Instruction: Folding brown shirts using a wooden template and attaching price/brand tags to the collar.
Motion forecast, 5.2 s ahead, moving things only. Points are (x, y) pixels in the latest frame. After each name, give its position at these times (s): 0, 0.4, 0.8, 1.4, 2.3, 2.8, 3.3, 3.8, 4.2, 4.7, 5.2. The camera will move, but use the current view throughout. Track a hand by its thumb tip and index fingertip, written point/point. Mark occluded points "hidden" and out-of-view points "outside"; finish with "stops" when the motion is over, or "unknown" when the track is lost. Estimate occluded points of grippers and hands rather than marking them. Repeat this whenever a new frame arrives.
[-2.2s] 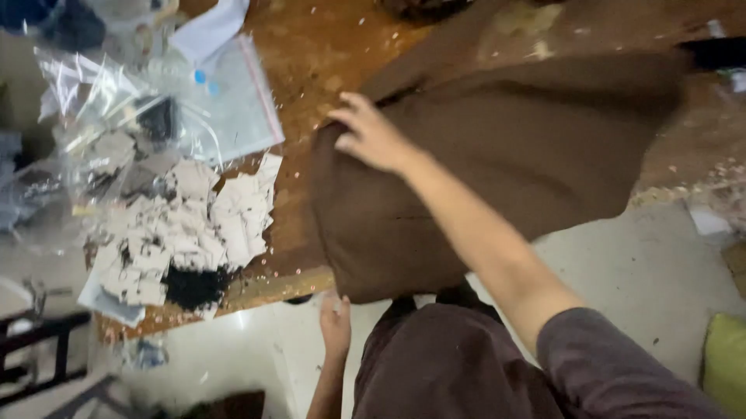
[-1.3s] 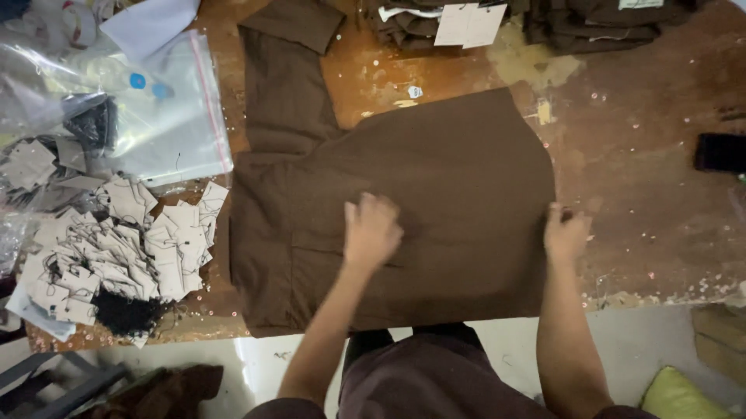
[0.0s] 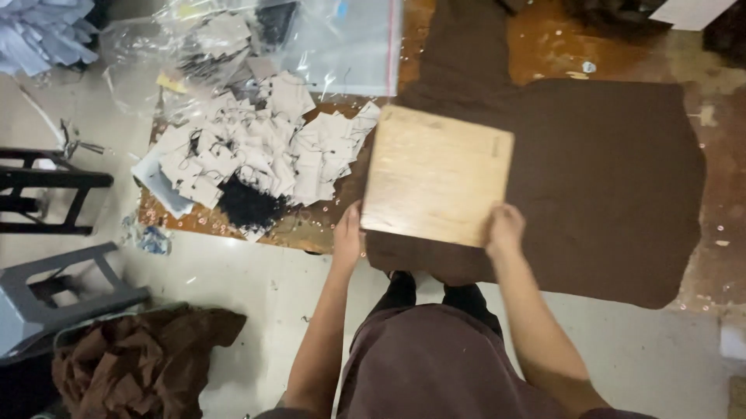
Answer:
brown button-up shirt: (536, 186) (536, 186) (541, 188) (566, 192) (560, 158) (558, 164) (556, 165) (521, 189) (516, 194) (531, 197) (518, 197)
square wooden folding board: (437, 176) (424, 174) (376, 176) stops
left hand: (357, 211)/(360, 202) (369, 202)/(357, 190) (396, 272)/(380, 255) (411, 202)/(387, 171) (453, 191)/(449, 176) (434, 200)/(432, 191) (452, 71)/(434, 70) (435, 189)/(426, 181) (429, 190)/(419, 193) (457, 187)/(467, 177) (429, 204)/(420, 184)
right hand: (499, 209)/(501, 206) (481, 241)/(492, 219) (570, 297)/(557, 292) (678, 269)/(690, 277) (531, 137)/(543, 113) (685, 190)/(690, 181) (644, 95)/(651, 84) (606, 196)/(618, 187) (482, 45)/(479, 43) (591, 283)/(580, 275) (448, 150)/(455, 131)

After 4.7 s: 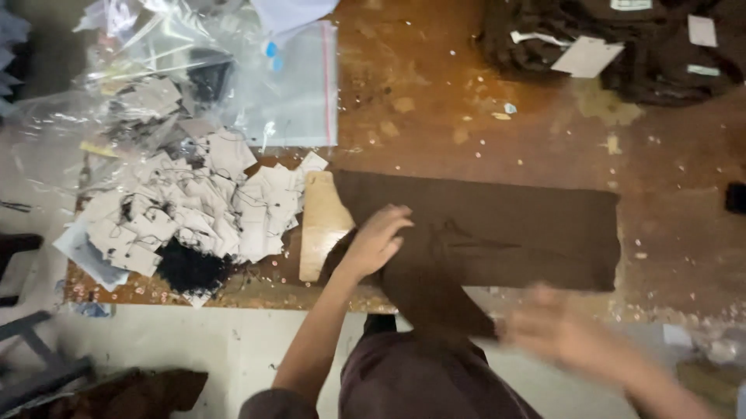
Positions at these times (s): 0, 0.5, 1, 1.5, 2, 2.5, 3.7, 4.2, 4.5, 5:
brown button-up shirt: (466, 233) (455, 228) (469, 219) (460, 226) (447, 231) (396, 220) (403, 241) (410, 226) (412, 225) (404, 213)
square wooden folding board: (324, 223) (324, 223) (324, 223) (324, 223) (324, 223) (324, 223) (469, 272) (469, 214) (482, 230) (607, 194)
left hand: (395, 232)/(405, 221) (373, 246)/(363, 228) (455, 244)/(442, 225) (609, 284)/(609, 254) (502, 267)/(502, 267) (476, 262)/(464, 265) (413, 306)/(408, 302) (415, 279)/(402, 281) (418, 279)/(405, 285) (389, 264)/(376, 269)
right hand: (520, 322)/(509, 317) (387, 191)/(393, 171) (546, 212)/(551, 191) (596, 208)/(601, 191) (572, 242)/(550, 235) (463, 227)/(452, 222) (447, 218)/(438, 217) (486, 234)/(479, 243) (529, 242)/(526, 238) (523, 202)/(541, 177)

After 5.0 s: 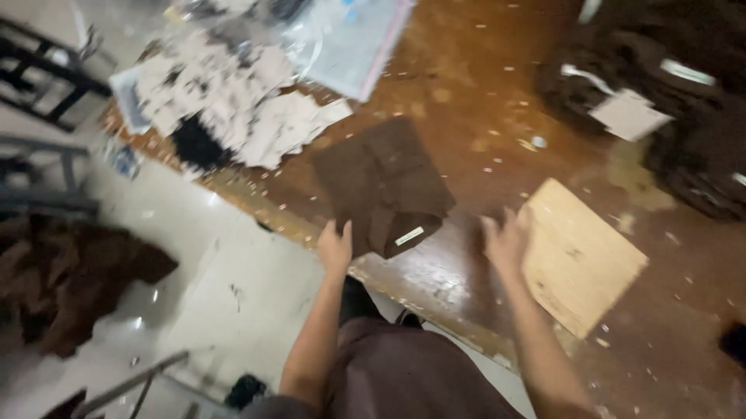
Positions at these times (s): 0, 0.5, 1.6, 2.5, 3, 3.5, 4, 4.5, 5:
brown button-up shirt: (382, 184) (374, 153) (385, 155) stops
white paper hang tag: hidden hidden (310, 87) (285, 176) (299, 164) (356, 183) (375, 206) (374, 193) (381, 201)
left hand: (348, 221)/(337, 223) (295, 135)/(296, 129) (300, 92)/(307, 88) (282, 179)/(283, 180) (303, 170)/(297, 163) (355, 189)/(358, 181) (373, 207)/(378, 205) (376, 197)/(376, 192) (379, 207)/(383, 205)
right hand: (491, 222)/(517, 206) (357, 177)/(380, 160) (370, 165)/(381, 153) (352, 187)/(358, 182) (344, 169)/(344, 174) (375, 189)/(375, 188) (394, 205)/(394, 205) (397, 201)/(396, 199) (401, 201)/(393, 196)

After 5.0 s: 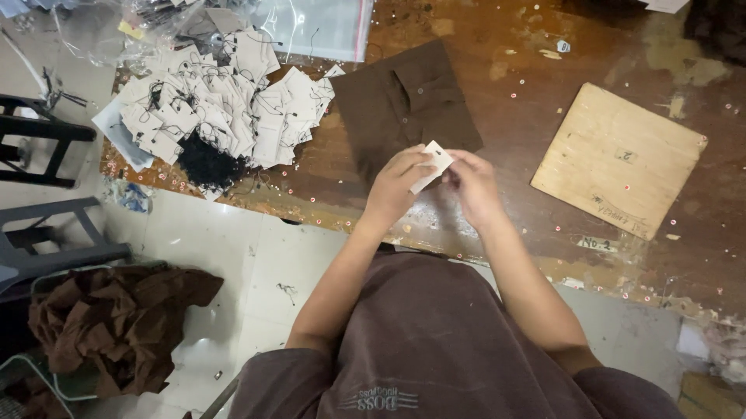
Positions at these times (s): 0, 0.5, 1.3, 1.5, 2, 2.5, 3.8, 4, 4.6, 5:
white paper hang tag: (430, 166) (481, 219) (433, 207) (435, 207) (443, 211) (434, 202) (429, 198) (427, 194) (433, 205) (408, 141)
left hand: (429, 174)/(435, 171) (434, 205)/(439, 196) (423, 175)/(430, 172) (419, 167)/(420, 166) (413, 161)/(402, 135) (426, 182)/(435, 156) (426, 178)/(437, 154) (426, 174)/(428, 150) (410, 178)/(407, 164) (373, 163)/(371, 153)
right hand: (451, 160)/(441, 158) (512, 176)/(511, 181) (424, 184)/(421, 179) (431, 193)/(430, 184) (443, 205)/(440, 201) (431, 184)/(437, 176) (428, 182)/(428, 178) (429, 180)/(427, 175) (437, 214)/(438, 206) (430, 104)/(447, 84)

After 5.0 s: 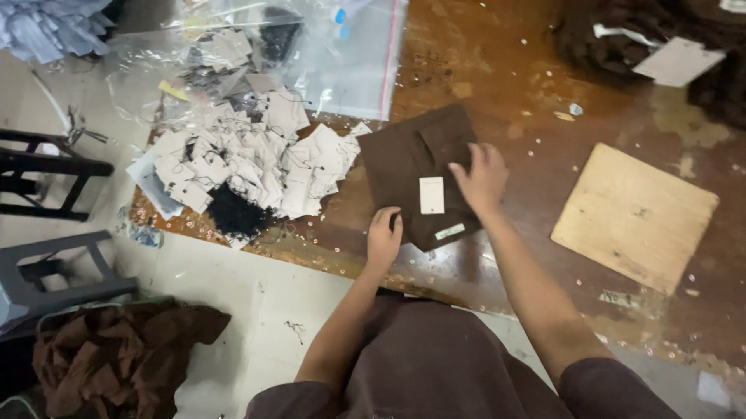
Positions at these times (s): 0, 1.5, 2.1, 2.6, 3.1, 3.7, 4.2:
brown button-up shirt: (424, 175) (738, 176) (721, 178) stops
white paper hang tag: (432, 196) outside outside stops
left hand: (399, 216)/(397, 206) (699, 189)/(679, 159) (560, 219)/(559, 199) (429, 250)/(433, 236) (425, 266)/(430, 240) (471, 304)/(473, 280) (517, 331)/(527, 307)
right hand: (455, 163)/(471, 145) outside (566, 233)/(580, 206) (438, 249)/(443, 221) (431, 265)/(435, 239) (470, 297)/(474, 271) (517, 318)/(524, 293)

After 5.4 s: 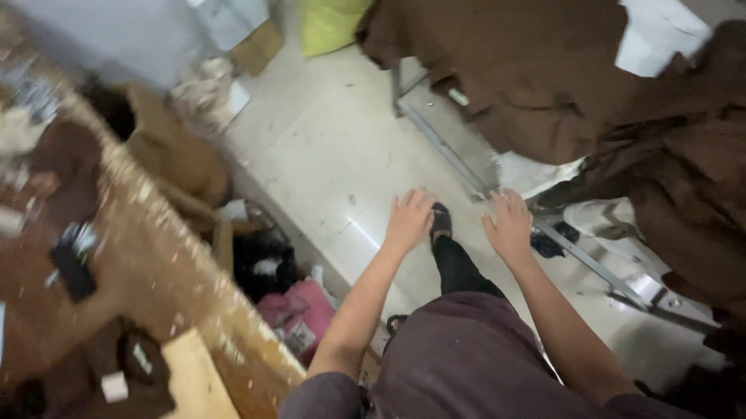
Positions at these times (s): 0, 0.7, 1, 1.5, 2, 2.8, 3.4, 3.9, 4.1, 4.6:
brown button-up shirt: (507, 64) outside outside (256, 171) outside outside outside outside outside outside
left hand: (430, 215)/(433, 197) (413, 26)/(414, 43) outside/(361, 10) (258, 300)/(218, 293) outside outside outside outside outside outside
right hand: (482, 216)/(490, 195) (507, 100)/(507, 96) outside (358, 183)/(350, 174) (264, 414)/(256, 418) outside (253, 408)/(249, 412) (245, 338)/(246, 335) unknown

